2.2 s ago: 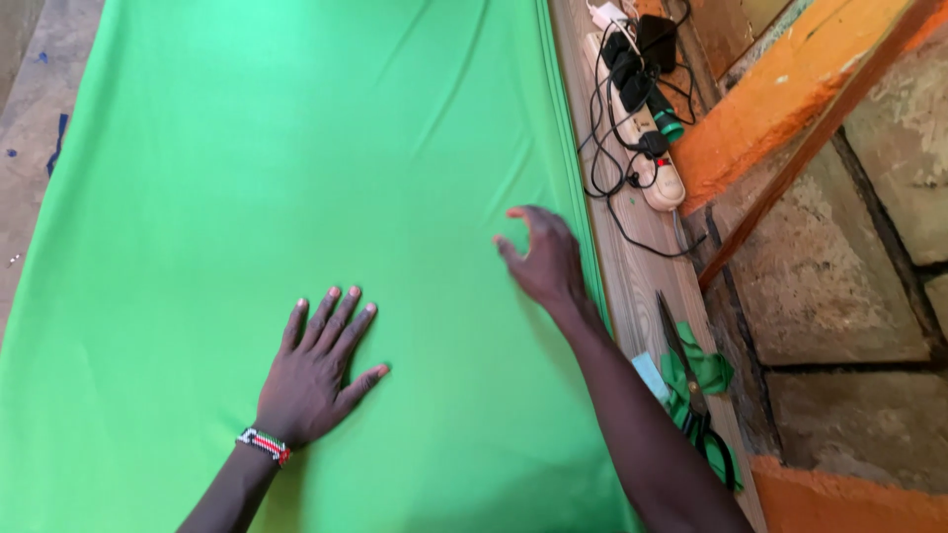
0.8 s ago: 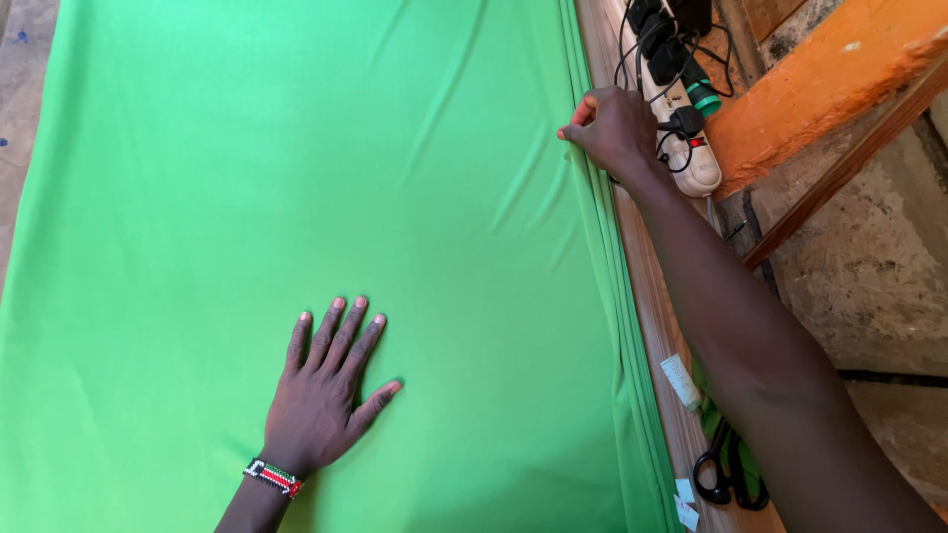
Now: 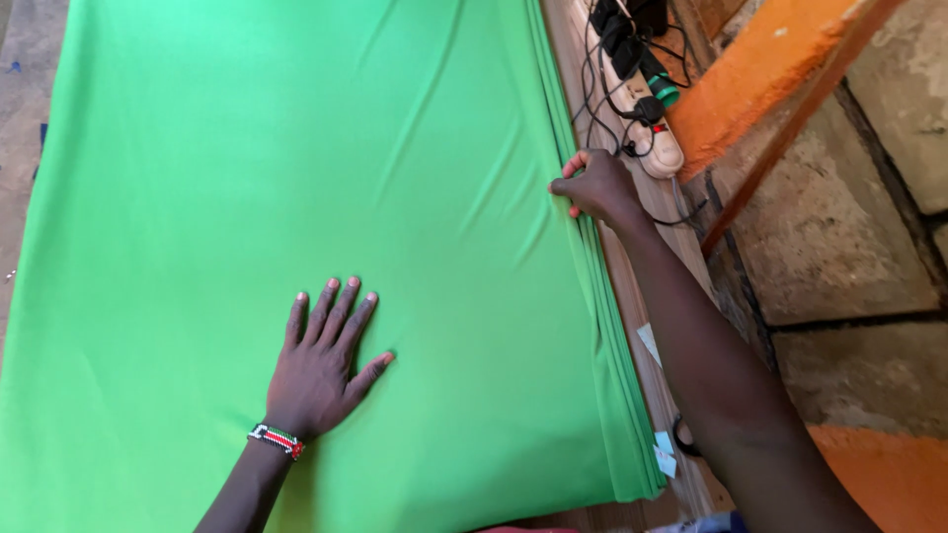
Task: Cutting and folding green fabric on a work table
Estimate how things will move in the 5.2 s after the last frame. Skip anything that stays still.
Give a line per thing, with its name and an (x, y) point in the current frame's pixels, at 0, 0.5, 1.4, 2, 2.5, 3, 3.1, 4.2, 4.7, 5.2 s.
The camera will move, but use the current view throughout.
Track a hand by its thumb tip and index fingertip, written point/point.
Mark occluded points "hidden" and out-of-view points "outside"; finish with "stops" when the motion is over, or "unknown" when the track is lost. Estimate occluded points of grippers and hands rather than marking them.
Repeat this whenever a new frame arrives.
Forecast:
layered green fabric: (304, 230) (303, 253) (356, 280) (372, 285) (363, 281) (356, 277) (355, 274) (328, 241) (325, 197) (352, 258)
left hand: (393, 357)/(376, 297) (392, 364)/(375, 304) (397, 367)/(378, 307) (393, 373)/(377, 307) (397, 369)/(377, 309) (395, 370)/(374, 310) (395, 370)/(374, 310) (666, 393)/(621, 315) (669, 383)/(624, 307) (657, 386)/(613, 315)
right hand: (555, 192)/(565, 183) (586, 294)/(598, 287) (641, 462)/(649, 448) (671, 485)/(673, 482) (681, 487)/(681, 480) (683, 502)/(688, 475) (684, 498)/(690, 475) (681, 451)/(675, 445) (539, 152)/(561, 141) (499, 207)/(509, 178)

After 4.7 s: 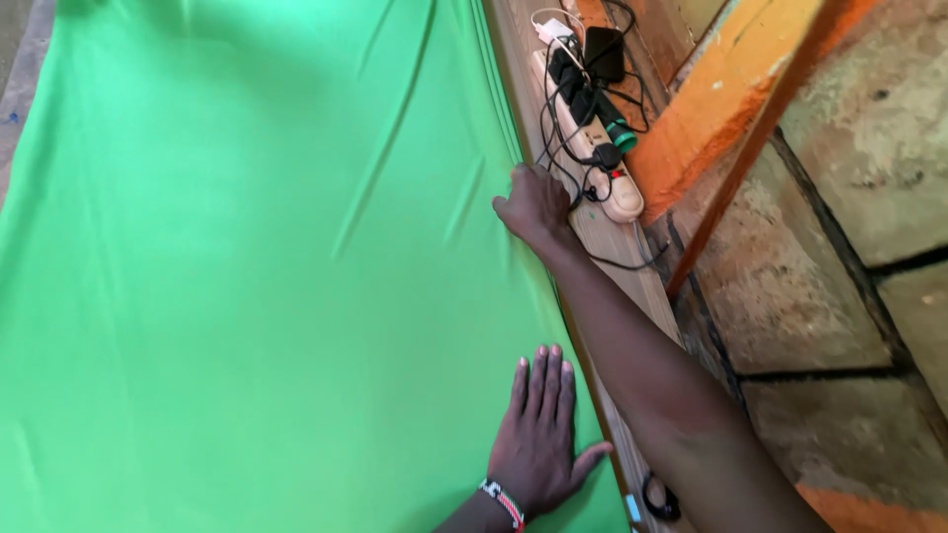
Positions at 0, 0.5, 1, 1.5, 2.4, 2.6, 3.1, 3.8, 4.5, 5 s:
layered green fabric: (274, 252) (297, 332) stops
left hand: (615, 446)/(569, 364) (605, 448)/(562, 371) (577, 401)/(573, 362) (286, 485)/(257, 449) outside outside outside outside outside outside
right hand: (493, 202)/(514, 191) (443, 262)/(453, 233) (516, 504)/(534, 431) (538, 517)/(570, 457) outside outside outside outside outside outside

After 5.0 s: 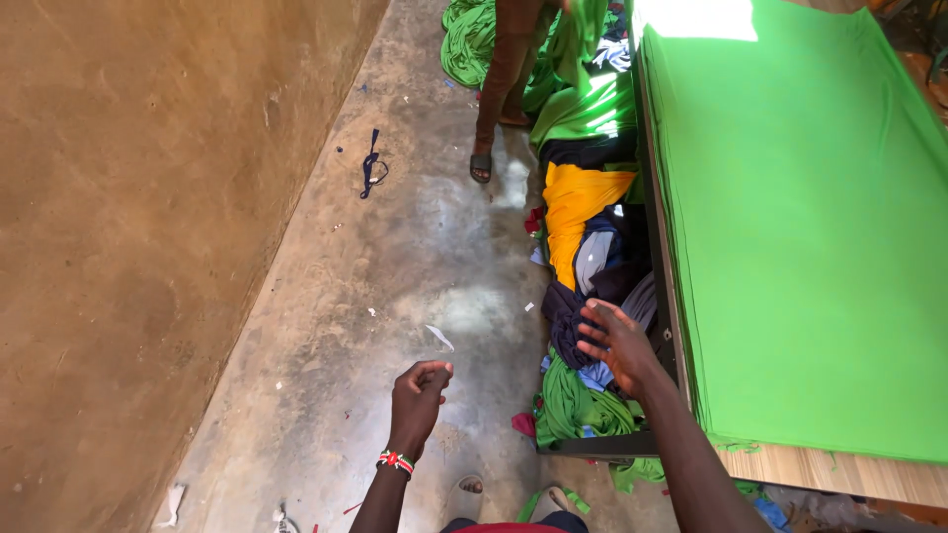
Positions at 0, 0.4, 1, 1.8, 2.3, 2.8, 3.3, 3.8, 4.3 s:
long green fabric sheet: hidden (549, 112) (523, 251) (524, 273) (527, 314) (617, 417) (588, 433) (502, 383) (413, 373)
left hand: (450, 367)/(452, 369) (485, 274)/(445, 237) (498, 376)/(503, 359) (516, 410)/(525, 424) (556, 472)/(568, 465) (547, 515)/(552, 523) (545, 518)/(551, 522) (507, 529)/(510, 524) outside
right hand: (596, 304)/(587, 303) (666, 234)/(635, 241) (584, 350)/(550, 346) (551, 428)/(547, 422) (606, 509)/(588, 497) outside/(651, 513) outside outside outside

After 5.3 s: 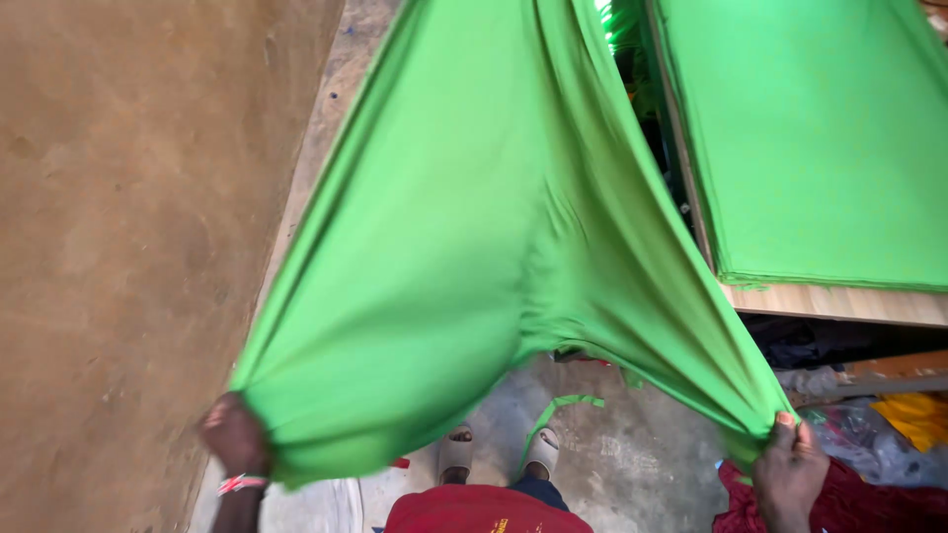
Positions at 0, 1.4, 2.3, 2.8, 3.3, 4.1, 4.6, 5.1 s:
long green fabric sheet: (489, 207) (541, 222) (541, 222) (532, 249) (605, 279) (646, 277) (558, 239) (504, 227)
left hand: (230, 401)/(242, 410) (465, 353)/(462, 360) (556, 408)/(544, 414) (547, 411)/(509, 430) (613, 454)/(610, 477) (639, 418)/(639, 420) (567, 403)/(564, 419) (537, 377)/(529, 401)
right hand: (788, 415)/(772, 437) (668, 342)/(650, 345) (573, 388)/(558, 387) (557, 429)/(553, 429) (618, 471)/(618, 478) (648, 459)/(652, 449) (579, 426)/(578, 426) (546, 400)/(544, 400)

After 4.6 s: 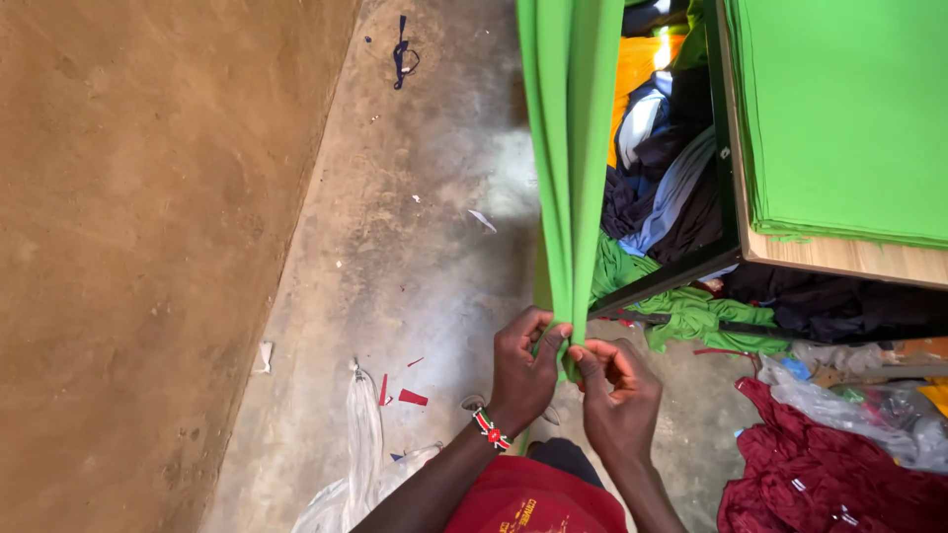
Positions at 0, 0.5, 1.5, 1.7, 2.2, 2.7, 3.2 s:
long green fabric sheet: (569, 155) (515, 144) (556, 169) (566, 182) (569, 188) (547, 164) (556, 138)
left hand: (565, 324)/(560, 339) (538, 299)/(528, 321) (556, 321)/(556, 326) (562, 325)/(567, 325) (551, 327)/(565, 333) (547, 309)/(554, 317) (559, 283)/(555, 281)
right hand: (576, 348)/(575, 348) (545, 322)/(544, 323) (562, 344)/(566, 336) (571, 348)/(573, 341) (567, 357)/(568, 344) (551, 345)/(546, 338) (559, 261)/(563, 265)

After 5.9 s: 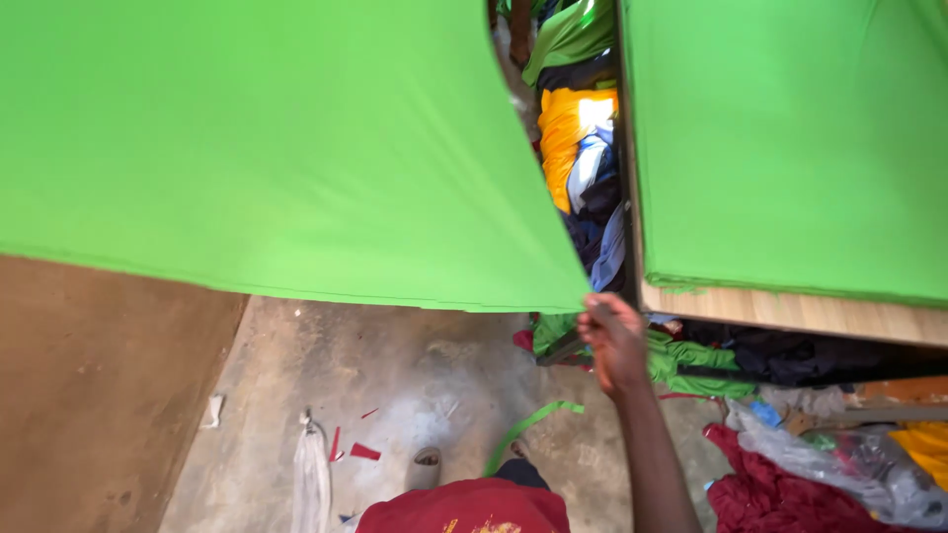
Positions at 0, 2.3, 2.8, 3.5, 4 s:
long green fabric sheet: (281, 148) (864, 100) (871, 106) (868, 139) (890, 153)
right hand: (590, 302)/(589, 302) outside outside outside outside

